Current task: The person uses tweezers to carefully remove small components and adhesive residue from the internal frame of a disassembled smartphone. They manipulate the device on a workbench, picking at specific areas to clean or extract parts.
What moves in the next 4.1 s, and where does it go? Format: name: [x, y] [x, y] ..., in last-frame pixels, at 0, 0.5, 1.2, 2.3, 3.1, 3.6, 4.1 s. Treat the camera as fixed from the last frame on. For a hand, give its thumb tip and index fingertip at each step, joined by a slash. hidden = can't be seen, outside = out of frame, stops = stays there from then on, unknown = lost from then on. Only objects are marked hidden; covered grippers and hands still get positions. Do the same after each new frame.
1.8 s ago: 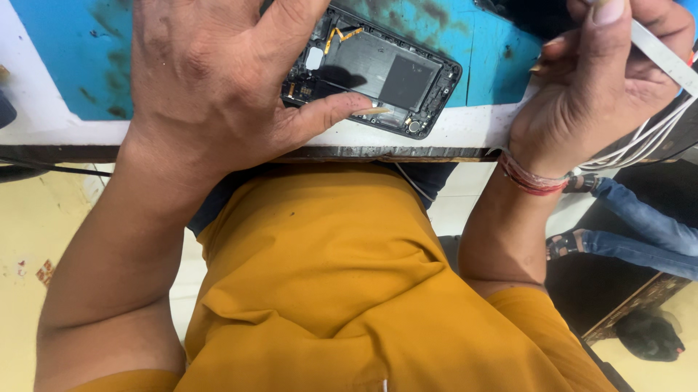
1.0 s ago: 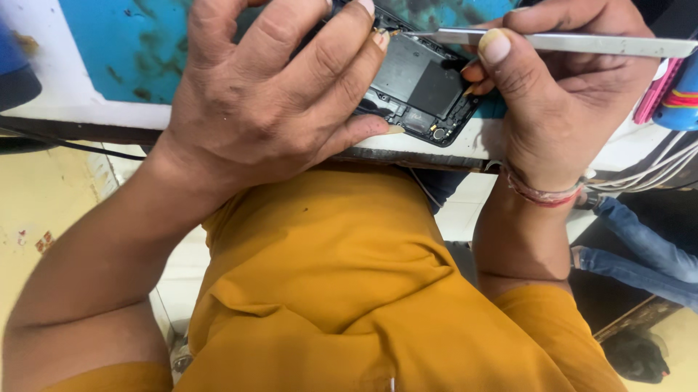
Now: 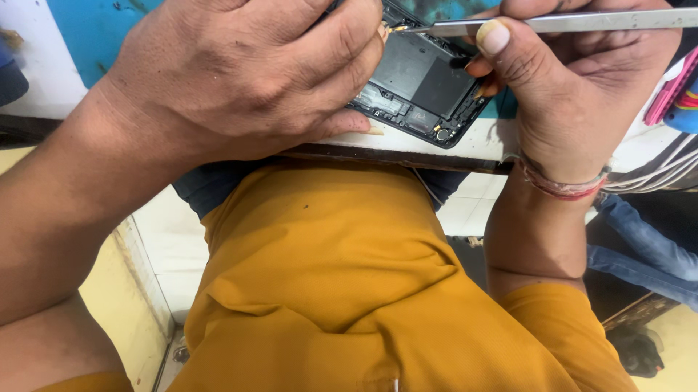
left hand: [327, 119]/[324, 27] [329, 115]/[326, 25] [331, 115]/[328, 24] [332, 115]/[331, 24] [334, 112]/[334, 21] [339, 117]/[341, 24] [353, 115]/[358, 17]

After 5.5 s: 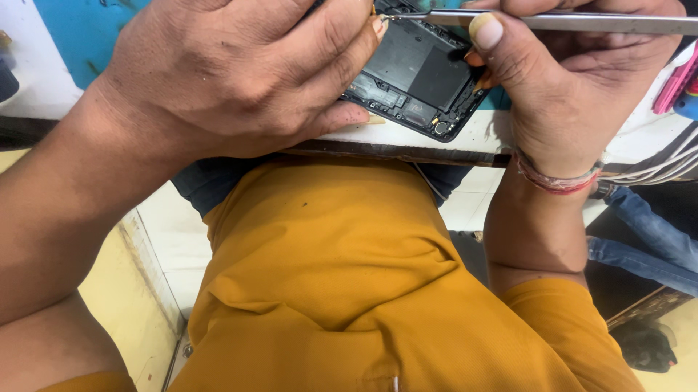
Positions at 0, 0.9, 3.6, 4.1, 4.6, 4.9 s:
silver metal tweezers: [556, 22] [614, 23] [625, 51] [616, 50] [598, 47] [608, 55]
left hand: [324, 115]/[326, 23] [332, 86]/[346, 15] [327, 9]/[316, 42] unknown
right hand: [489, 33]/[515, 29] [515, 16]/[535, 15] [558, 22]/[559, 12] [555, 28]/[551, 16] [548, 26]/[544, 32] [575, 34]/[571, 22]

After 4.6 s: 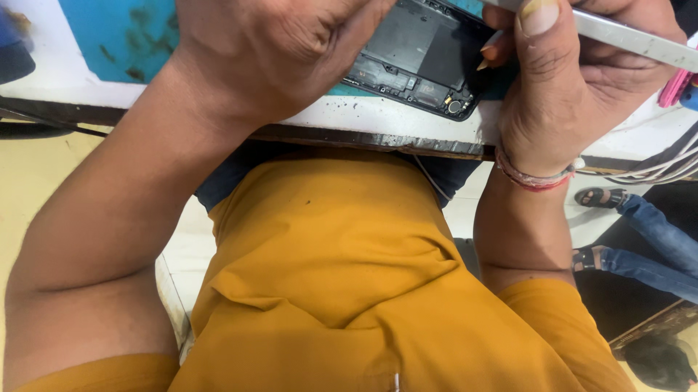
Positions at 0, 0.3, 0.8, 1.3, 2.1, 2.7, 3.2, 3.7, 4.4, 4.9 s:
silver metal tweezers: [594, 27] [604, 35] [572, 33] [557, 39] [550, 39] [654, 90] [634, 130] [573, 154] [548, 197] [622, 196]
right hand: [545, 7]/[541, 15] [571, 15]/[568, 4] [523, 30]/outside [512, 31]/[539, 5] [503, 38]/[533, 17] [640, 82]/[647, 51] [633, 131]/[620, 110] [554, 151]/[564, 127] [525, 192]/[541, 173] [617, 216]/[612, 166]

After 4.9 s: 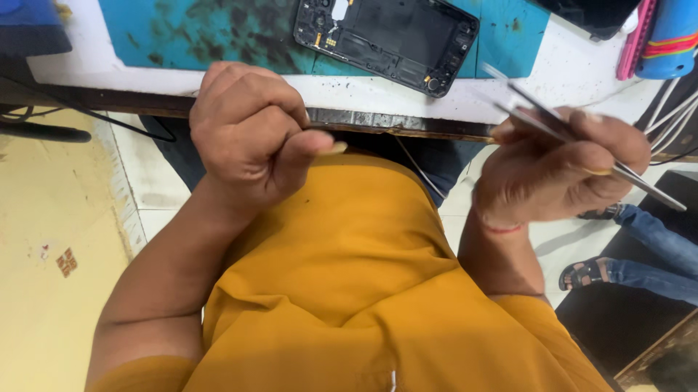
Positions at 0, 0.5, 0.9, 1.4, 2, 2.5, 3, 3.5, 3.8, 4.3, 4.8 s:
black disassembled smartphone frame: [384, 33] [384, 31] [369, 23] [294, 19] [338, 5] [349, 12] [348, 11] [347, 12] [347, 15] [341, 16] [344, 9]
silver metal tweezers: [578, 142] [465, 26] [468, 44] [495, 108] [442, 74] [426, 74] stops
left hand: [354, 138]/[310, 136] [356, 128]/[345, 115] [364, 145]/[333, 68] [261, 48]/[262, 24] [293, 57]/outside [288, 40]/outside [271, 47]/outside [272, 44]/outside [270, 44]/outside [265, 50]/outside [263, 49]/outside
right hand: [575, 159]/[567, 115] [462, 33]/[471, 15] [414, 41]/[431, 38] [495, 67]/[482, 50] [411, 53]/[421, 34] [397, 47]/[403, 41] [396, 45]/[406, 42] [397, 47]/[406, 43] [399, 44]/[410, 42] [388, 50]/[398, 47] [396, 48]/[404, 48]

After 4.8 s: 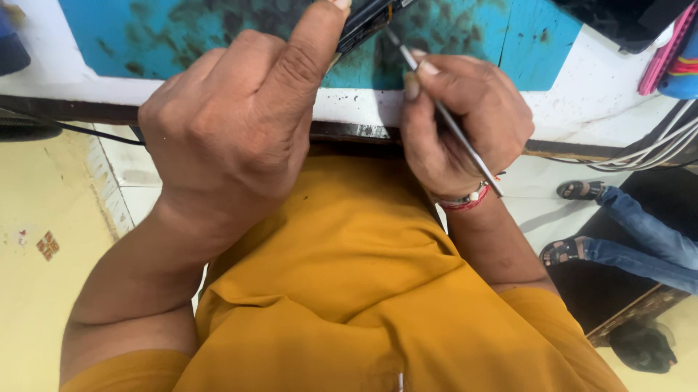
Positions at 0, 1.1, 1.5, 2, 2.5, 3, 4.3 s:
black disassembled smartphone frame: [357, 24] [333, 58] [338, 57] [336, 59] [337, 58] [342, 55] [338, 47]
silver metal tweezers: [445, 113] [478, 141] [480, 145] [464, 143] [450, 149] [452, 139] [436, 83]
left hand: [266, 81]/[327, 7] [313, 91]/[304, 15] [319, 95]/[309, 21] [324, 97]/[313, 11] [321, 93]/[310, 10] [322, 89]/[313, 10] [306, 104]/[304, 35]
right hand: [416, 78]/[427, 80] [452, 123]/[474, 109] [452, 123]/[474, 110] [439, 119]/[453, 114] [421, 132]/[438, 122] [421, 122]/[437, 118] [399, 63]/[423, 30]

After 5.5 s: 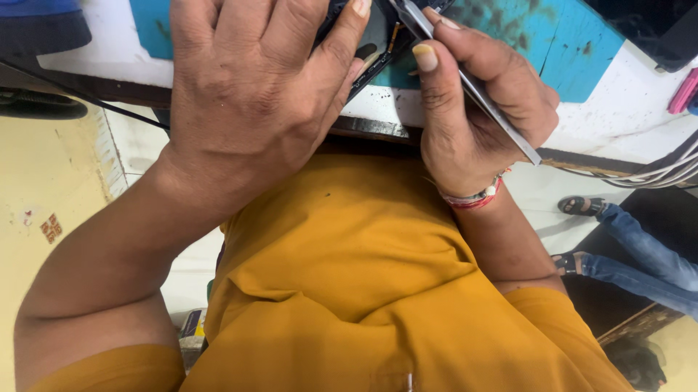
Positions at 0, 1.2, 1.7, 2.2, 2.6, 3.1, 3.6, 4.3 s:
black disassembled smartphone frame: [371, 30] [373, 34] [375, 35] [362, 42] [347, 44] [332, 36] outside outside
silver metal tweezers: [464, 78] [471, 83] [466, 82] [474, 88] [453, 80] [467, 89] [501, 169] [483, 134]
left hand: [323, 79]/[332, 20] [328, 79]/[339, 8] [328, 76]/[338, 6] [324, 83]/[337, 7] [333, 114]/[322, 10] [326, 91]/outside [439, 81]/[430, 87] [440, 83]/[451, 94]
right hand: [427, 47]/[445, 27] [434, 51]/[449, 34] [424, 52]/[446, 31] [446, 67]/[458, 41] [405, 66]/[436, 35] [421, 69]/[450, 42] [471, 169]/[497, 138] [446, 105]/[472, 83]

